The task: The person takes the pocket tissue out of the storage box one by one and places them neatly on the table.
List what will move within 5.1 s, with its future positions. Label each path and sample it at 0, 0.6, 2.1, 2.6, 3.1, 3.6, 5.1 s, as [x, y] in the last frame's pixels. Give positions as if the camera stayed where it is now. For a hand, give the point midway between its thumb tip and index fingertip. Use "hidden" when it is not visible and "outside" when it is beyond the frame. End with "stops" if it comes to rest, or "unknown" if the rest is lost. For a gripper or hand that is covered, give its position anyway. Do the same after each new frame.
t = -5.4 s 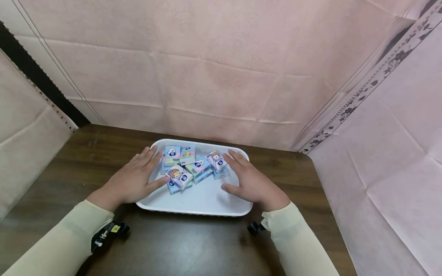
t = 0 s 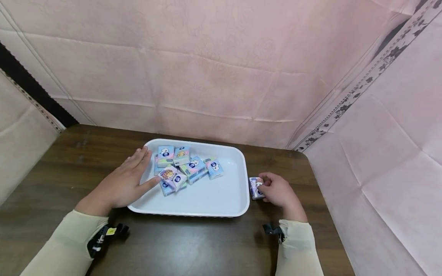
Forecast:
right hand: [257, 182] [257, 181] [246, 173] [232, 164] [221, 159] [215, 159] [211, 162]

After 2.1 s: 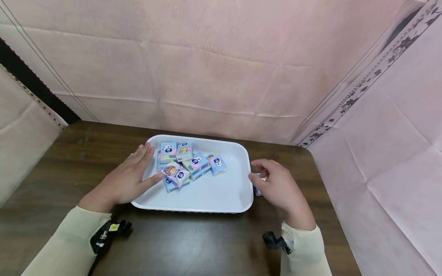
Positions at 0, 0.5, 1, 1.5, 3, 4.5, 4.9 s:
blue and pink pocket tissue pack: [217, 164] [217, 164] [217, 164] [217, 164] [216, 164] [225, 170] [234, 173]
right hand: [249, 169] [236, 161] [224, 156] [218, 155] [214, 158] [223, 164] [234, 166]

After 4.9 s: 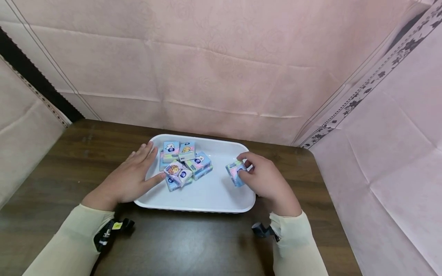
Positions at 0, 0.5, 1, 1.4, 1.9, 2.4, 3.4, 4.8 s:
blue and pink pocket tissue pack: [237, 173] [254, 173] [268, 173] [275, 175] [278, 180] [277, 182] stops
right hand: [236, 166] [256, 165] [269, 165] [276, 166] [278, 172] [276, 175] [275, 178] [279, 175]

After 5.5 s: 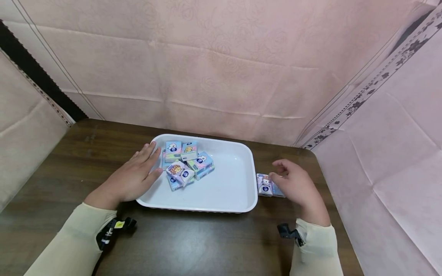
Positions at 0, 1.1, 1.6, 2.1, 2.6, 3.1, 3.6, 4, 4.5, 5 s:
right hand: [269, 169] [233, 168] [218, 168] [207, 160] [200, 150] [191, 149] [189, 150] stops

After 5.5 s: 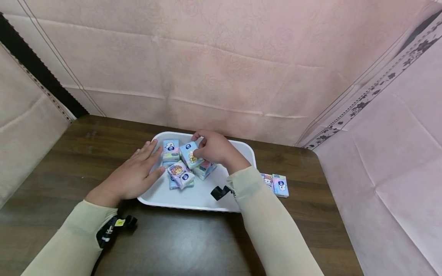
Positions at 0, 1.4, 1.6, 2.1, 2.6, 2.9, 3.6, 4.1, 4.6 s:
blue tissue pack with yellow cartoon: [191, 155] [237, 173] [244, 173] [259, 177] [277, 179] [290, 181] [299, 188] [295, 188] [294, 187]
right hand: [191, 149] [237, 167] [245, 167] [260, 172] [280, 174] [293, 176] [302, 182] [296, 182] [296, 182]

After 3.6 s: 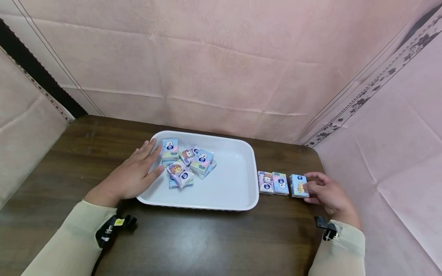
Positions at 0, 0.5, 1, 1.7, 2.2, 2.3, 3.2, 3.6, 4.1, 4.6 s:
right hand: [302, 180] [296, 180] [296, 180] [294, 180] [296, 178] [298, 177] [289, 166] [275, 164] [260, 162] [248, 159]

